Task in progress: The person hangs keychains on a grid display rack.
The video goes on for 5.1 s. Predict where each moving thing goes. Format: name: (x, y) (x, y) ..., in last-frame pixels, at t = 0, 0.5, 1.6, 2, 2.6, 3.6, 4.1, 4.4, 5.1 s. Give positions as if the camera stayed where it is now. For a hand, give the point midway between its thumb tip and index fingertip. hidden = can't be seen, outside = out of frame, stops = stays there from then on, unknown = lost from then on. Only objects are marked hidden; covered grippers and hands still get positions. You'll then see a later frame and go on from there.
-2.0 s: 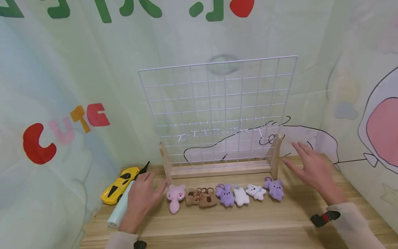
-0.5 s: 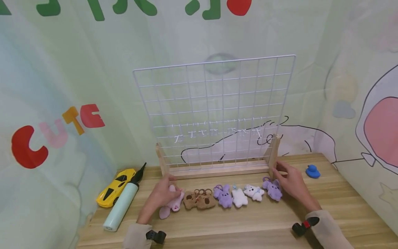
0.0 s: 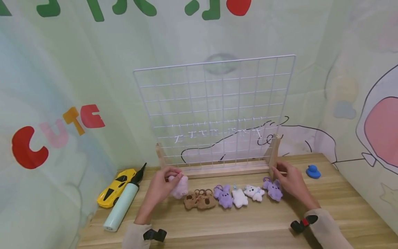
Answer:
pink plush keychain: (180, 187) (187, 162) (186, 158) (187, 158) (186, 153) (181, 151) stops
left hand: (175, 173) (173, 152) (169, 146) (172, 145) (172, 143) (188, 187) (188, 192) (188, 192) (186, 190)

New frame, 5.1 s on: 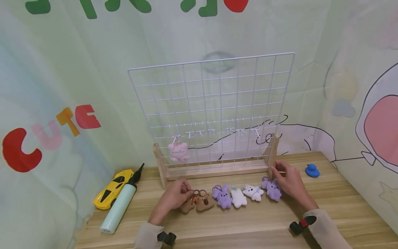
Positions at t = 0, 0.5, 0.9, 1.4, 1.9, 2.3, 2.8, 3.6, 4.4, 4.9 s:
brown capybara plush keychain: (188, 205) (187, 204) (187, 203) (188, 200) (188, 199) (197, 185) (195, 167) (193, 153) stops
left hand: (184, 190) (183, 187) (184, 184) (185, 180) (185, 179) (184, 170) (181, 151) (180, 140) (180, 144) (187, 164)

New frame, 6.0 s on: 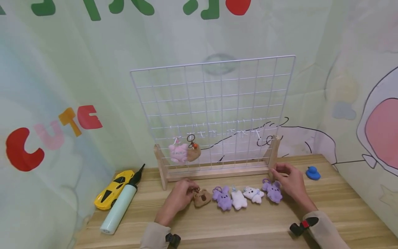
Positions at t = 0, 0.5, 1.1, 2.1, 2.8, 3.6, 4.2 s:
brown capybara plush keychain: (202, 199) (202, 199) (202, 199) (200, 197) (197, 174) (209, 172) (206, 155)
left hand: (188, 188) (186, 192) (186, 195) (186, 185) (191, 166) (196, 155) (195, 141)

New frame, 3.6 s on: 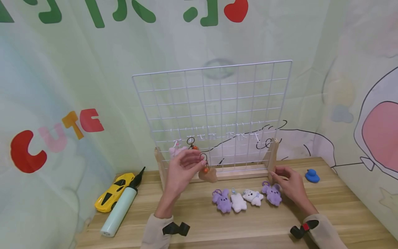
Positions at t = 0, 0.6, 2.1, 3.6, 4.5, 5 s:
brown capybara plush keychain: (208, 174) (206, 158) (203, 154) stops
left hand: (196, 158) (195, 144) (190, 147) (209, 195) (208, 198) (206, 196)

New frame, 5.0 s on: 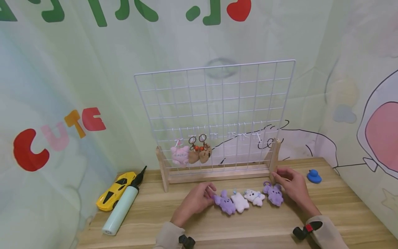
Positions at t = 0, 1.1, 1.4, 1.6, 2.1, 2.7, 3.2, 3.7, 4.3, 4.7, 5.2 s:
purple plush keychain: (226, 203) (225, 181) (225, 166) (224, 161) (222, 153) (221, 150) (217, 149) stops
left hand: (207, 195) (211, 165) (209, 155) (208, 149) (206, 141) (206, 139) (203, 141) (212, 159) (226, 186) (225, 194) (221, 199)

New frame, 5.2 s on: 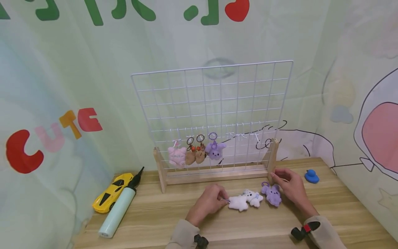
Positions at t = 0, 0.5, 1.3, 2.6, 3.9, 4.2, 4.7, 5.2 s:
white plush keychain: (238, 203) (236, 201) (230, 180) (235, 157) (233, 152) (232, 151) (230, 145) (230, 145)
left hand: (219, 200) (221, 192) (222, 173) (226, 144) (225, 139) (223, 139) (228, 148) (237, 170)

